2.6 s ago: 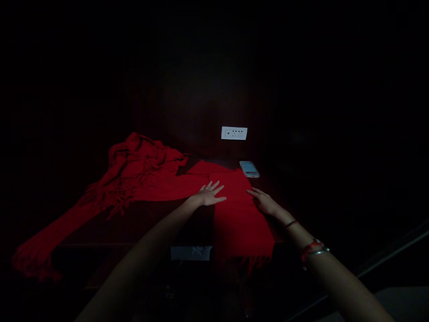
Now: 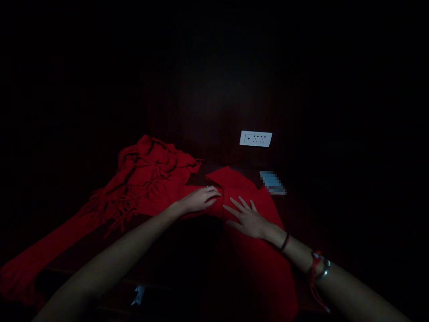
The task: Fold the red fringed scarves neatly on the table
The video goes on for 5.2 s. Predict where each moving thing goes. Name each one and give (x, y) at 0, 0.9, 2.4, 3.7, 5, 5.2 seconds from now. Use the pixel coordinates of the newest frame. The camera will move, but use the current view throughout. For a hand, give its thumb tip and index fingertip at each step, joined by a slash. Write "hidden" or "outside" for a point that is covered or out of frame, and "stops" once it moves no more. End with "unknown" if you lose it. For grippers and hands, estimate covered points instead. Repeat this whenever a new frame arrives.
left hand: (215, 201)/(222, 196) (217, 220)/(219, 201) (208, 207)/(212, 195) (220, 245)/(230, 231) (227, 220)/(217, 196) (228, 222)/(218, 197)
right hand: (229, 221)/(225, 202) (226, 202)/(232, 191) (224, 189)/(225, 182) (236, 205)/(231, 203) (227, 194)/(225, 195) (229, 187)/(227, 186)

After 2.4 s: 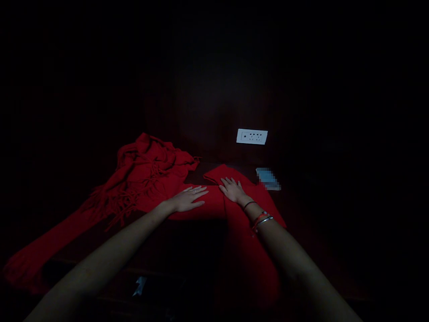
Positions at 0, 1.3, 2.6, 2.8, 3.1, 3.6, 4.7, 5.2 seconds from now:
red fringed scarf: (235, 213) (236, 216) (236, 214) (234, 213) (233, 215) (237, 217) (243, 217) (245, 223)
left hand: (205, 203)/(209, 192) (216, 238)/(226, 225) (223, 215)/(214, 192) (224, 217)/(215, 193) (221, 217)/(212, 193) (219, 206)/(219, 193) (236, 206)/(235, 191) (239, 215)/(241, 200)
right hand: (221, 186)/(222, 179) (232, 201)/(227, 199) (223, 191)/(222, 191) (225, 184)/(223, 183) (221, 191)/(220, 184) (225, 196)/(226, 187) (256, 205)/(261, 192) (284, 229)/(277, 215)

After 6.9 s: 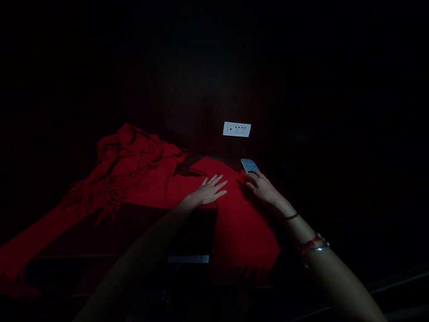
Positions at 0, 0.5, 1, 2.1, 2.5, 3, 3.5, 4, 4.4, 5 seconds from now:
red fringed scarf: (233, 202) (231, 202) (229, 203) (222, 199) (218, 192) (216, 187) (218, 188) (224, 196) (234, 198) (232, 199)
left hand: (226, 194)/(226, 183) (224, 196)/(219, 182) (224, 195)/(217, 180) (155, 185)/(152, 170) (140, 182)/(134, 174) (143, 181)/(141, 174) (135, 195)/(131, 185) (181, 156)/(184, 151) (223, 162)/(229, 160) (208, 162)/(211, 158)
right hand: (246, 185)/(244, 176) (238, 184)/(244, 177) (228, 189)/(231, 179) (205, 183)/(207, 173) (167, 179)/(169, 171) (163, 171)/(166, 161) (160, 177)/(160, 166) (210, 157)/(206, 149) (241, 154)/(239, 153) (236, 158)/(234, 152)

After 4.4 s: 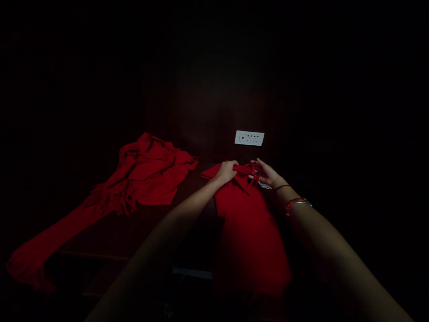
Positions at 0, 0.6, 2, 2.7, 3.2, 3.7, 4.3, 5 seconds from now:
red fringed scarf: (245, 210) (242, 211) (242, 210) (241, 212) (236, 212) (242, 213) (228, 206) (234, 206)
left hand: (234, 171)/(240, 169) (218, 171)/(221, 167) (230, 201)/(225, 192) (215, 195)/(213, 187) (206, 191)/(203, 185) (180, 201)/(182, 197) (170, 205)/(174, 195) (214, 188)/(219, 185)
right hand: (253, 163)/(250, 162) (247, 167)/(246, 161) (259, 196)/(263, 185) (247, 205)/(240, 198) (225, 196)/(223, 186) (281, 209)/(277, 188) (267, 174)/(266, 173) (256, 253)/(240, 212)

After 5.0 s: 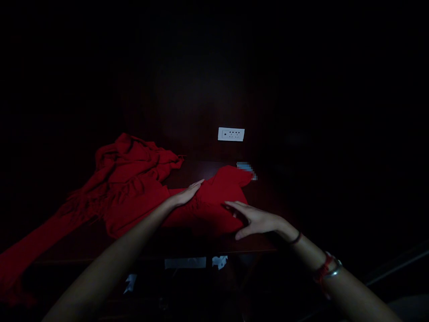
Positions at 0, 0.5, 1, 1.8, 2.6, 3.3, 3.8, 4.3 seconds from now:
red fringed scarf: (218, 199) (221, 207) (220, 204) (223, 201) (222, 202) (223, 199) (218, 192) (233, 199)
left hand: (199, 184)/(204, 181) (202, 194)/(203, 183) (197, 196)/(202, 188) (213, 186)/(212, 182) (207, 184)/(203, 179) (203, 183)/(198, 178) (190, 181)/(192, 168) (190, 196)/(191, 187)
right hand: (237, 235)/(223, 202) (240, 211)/(231, 206) (241, 213)/(242, 200) (256, 222)/(245, 202) unknown

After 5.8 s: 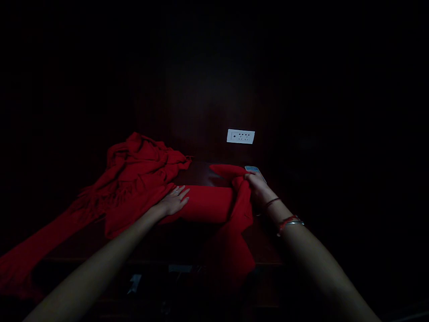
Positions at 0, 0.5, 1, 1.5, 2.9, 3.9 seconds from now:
red fringed scarf: (228, 204) (229, 200) (222, 195) (230, 195) (225, 183) (224, 176)
left hand: (188, 198)/(187, 189) (213, 193)/(213, 187) (198, 201)/(198, 191) (227, 196)/(227, 185) (192, 194)/(188, 189) (234, 192)/(234, 190)

